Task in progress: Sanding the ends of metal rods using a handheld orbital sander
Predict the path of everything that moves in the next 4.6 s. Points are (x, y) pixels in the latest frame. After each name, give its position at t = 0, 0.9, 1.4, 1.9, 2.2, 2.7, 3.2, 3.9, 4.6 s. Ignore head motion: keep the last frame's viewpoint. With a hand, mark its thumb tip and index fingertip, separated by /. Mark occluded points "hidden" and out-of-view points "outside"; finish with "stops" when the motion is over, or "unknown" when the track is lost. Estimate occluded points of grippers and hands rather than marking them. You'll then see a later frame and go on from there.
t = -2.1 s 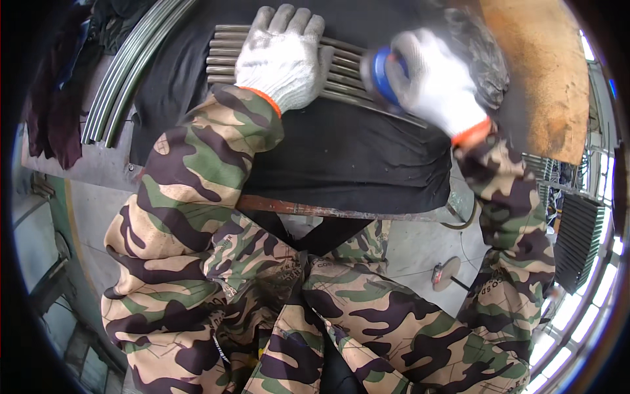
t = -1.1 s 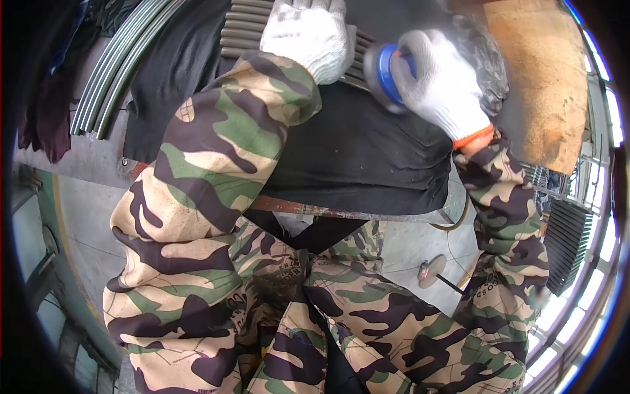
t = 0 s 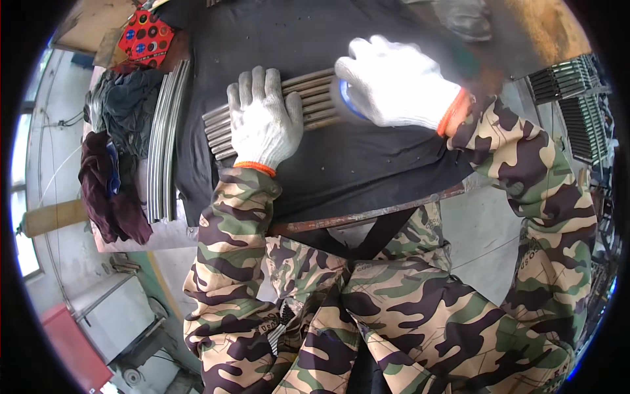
blue handheld orbital sander: (356, 97) (335, 83) (340, 98) (337, 63) (338, 58) (319, 91) (364, 56) (377, 74) (367, 80)
bunch of metal rods: (307, 102) (300, 101) (302, 101) (302, 101) (304, 102) (294, 110) (306, 105) stops
right hand: (353, 81)/(352, 67) (333, 68)/(333, 53) (340, 83)/(336, 69) (328, 42)/(334, 31) (327, 40)/(332, 29) (314, 77)/(319, 61) (358, 37)/(366, 25) (375, 60)/(382, 48) (369, 66)/(369, 52)

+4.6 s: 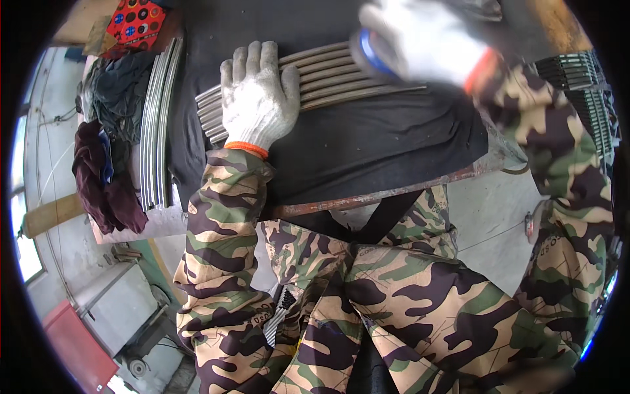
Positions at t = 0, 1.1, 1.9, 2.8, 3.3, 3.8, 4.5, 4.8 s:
blue handheld orbital sander: (376, 53) (322, 52) (335, 68) (333, 40) (316, 82) (327, 39) (352, 26) (337, 39)
bunch of metal rods: (307, 79) (290, 81) (299, 74) (295, 70) (290, 75) (291, 71) (299, 57) (292, 68)
left hand: (286, 67)/(269, 43) (262, 70)/(242, 54) (269, 60)/(243, 47) (268, 56)/(243, 46) (264, 59)/(236, 47) (264, 55)/(239, 45) (281, 42)/(253, 26) (267, 47)/(243, 39)
right hand: (378, 39)/(378, 24) (311, 34)/(310, 21) (324, 46)/(323, 37) (321, 20)/(322, 11) (305, 62)/(303, 50) (313, 19)/(316, 9) (338, 2)/outside (323, 19)/(324, 8)

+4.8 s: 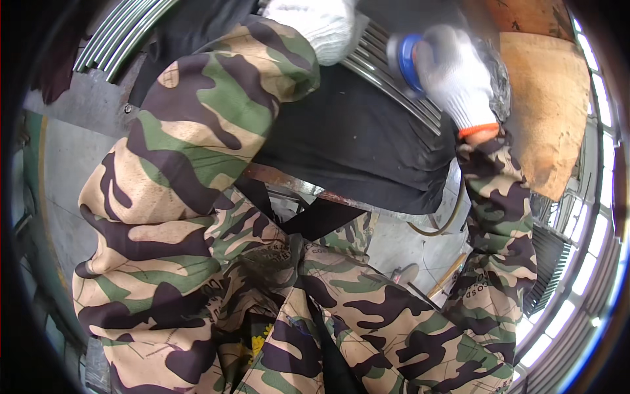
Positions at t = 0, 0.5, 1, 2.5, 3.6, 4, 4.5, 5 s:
blue handheld orbital sander: (411, 64) (408, 92) (429, 78) (411, 85) (407, 55) (420, 52) (402, 53) (420, 68)
left hand: (363, 15)/outside (366, 16)/outside (357, 9)/outside (357, 23)/outside (348, 14)/outside (337, 2)/outside stops
right hand: (422, 45)/(428, 39) (422, 77)/(427, 69) (441, 65)/(447, 60) (424, 65)/(429, 56) (422, 41)/(431, 38) (430, 37)/(438, 34) (418, 38)/(422, 32) (437, 54)/(443, 48)

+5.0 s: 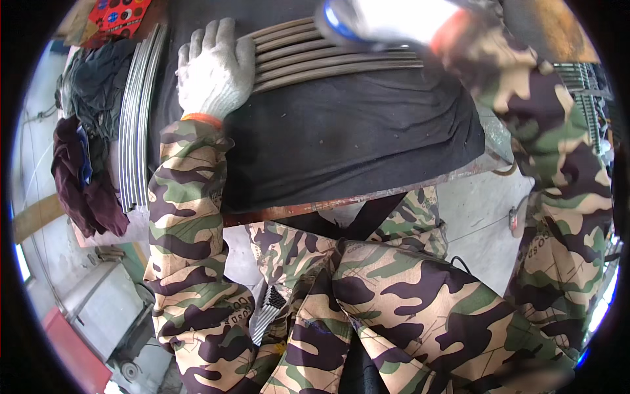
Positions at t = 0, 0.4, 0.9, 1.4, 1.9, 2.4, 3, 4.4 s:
blue handheld orbital sander: (345, 24) (345, 24) (348, 17) (370, 41) (361, 14) (326, 43) (320, 23) (305, 26)
right hand: outside (343, 3)/outside outside (374, 15)/(377, 0) outside (326, 20)/(314, 8) (308, 7)/outside (292, 13)/outside

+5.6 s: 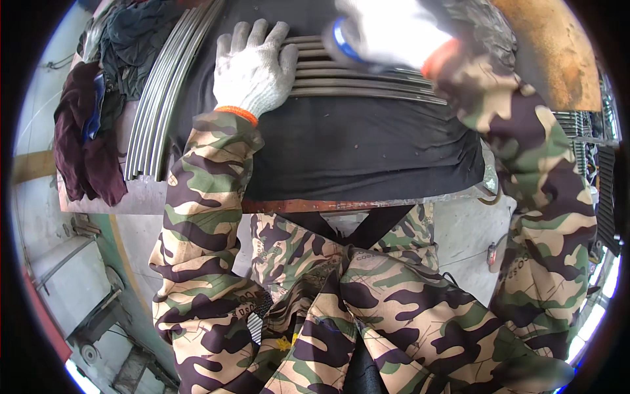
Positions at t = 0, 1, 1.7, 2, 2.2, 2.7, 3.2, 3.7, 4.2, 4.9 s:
blue handheld orbital sander: (349, 42) (341, 51) (349, 43) (341, 66) (376, 32) (386, 58) (407, 38) (386, 76) (394, 45) (350, 53)
bunch of metal rods: (326, 67) (320, 66) (322, 62) (315, 68) (330, 60) (322, 65) (328, 57) (320, 72) (322, 71) (312, 71)
left hand: (287, 46)/(282, 24) (283, 43)/(275, 22) (286, 38)/(276, 17) (279, 45)/(268, 23) (289, 36)/(278, 14) (279, 42)/(270, 22) (275, 43)/(268, 22) (275, 61)/(264, 34) (276, 60)/(273, 36) (286, 59)/(273, 28)
right hand: (349, 19)/(357, 10) (341, 28)/(351, 20) (349, 20)/(358, 12) (343, 42)/(350, 31) (375, 12)/(385, 5) (392, 37)/(401, 27) (406, 23)/(416, 18) (392, 54)/(392, 41) (395, 29)/(394, 18) (353, 38)/(352, 24)

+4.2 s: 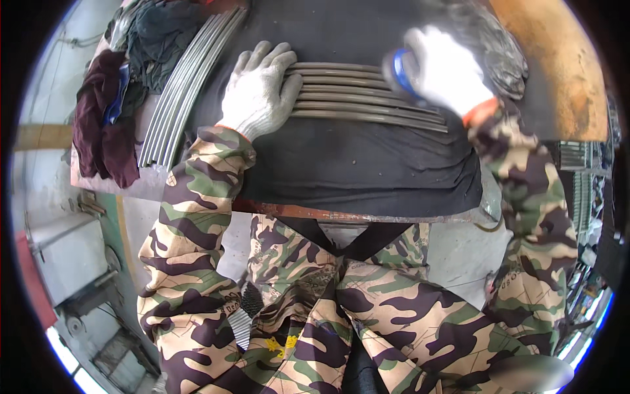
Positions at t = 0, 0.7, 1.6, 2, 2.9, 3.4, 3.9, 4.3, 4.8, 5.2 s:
blue handheld orbital sander: (406, 73) (364, 78) (355, 52) (375, 51) (354, 68) (363, 71) (341, 77) (347, 68) (343, 88) (356, 90)
bunch of metal rods: (337, 92) (327, 91) (337, 88) (339, 89) (334, 84) (333, 82) (327, 80) (325, 81) (323, 76) (336, 77)
left hand: (295, 77)/(294, 54) (304, 77)/(295, 46) (305, 65)/(293, 39) (308, 64)/(295, 38) (299, 55)/(291, 31) (295, 52)/(286, 29) (297, 50)/(282, 27) (306, 67)/(298, 34) (299, 44)/(287, 27) (307, 59)/(299, 36)
right hand: (408, 58)/(409, 46) (368, 63)/(368, 50) (349, 32)/(355, 21) (365, 27)/(372, 20) (355, 44)/(361, 35) (362, 49)/(372, 42) (340, 52)/(348, 42) (347, 45)/(356, 36) (347, 65)/(354, 52) (346, 63)/(356, 53)

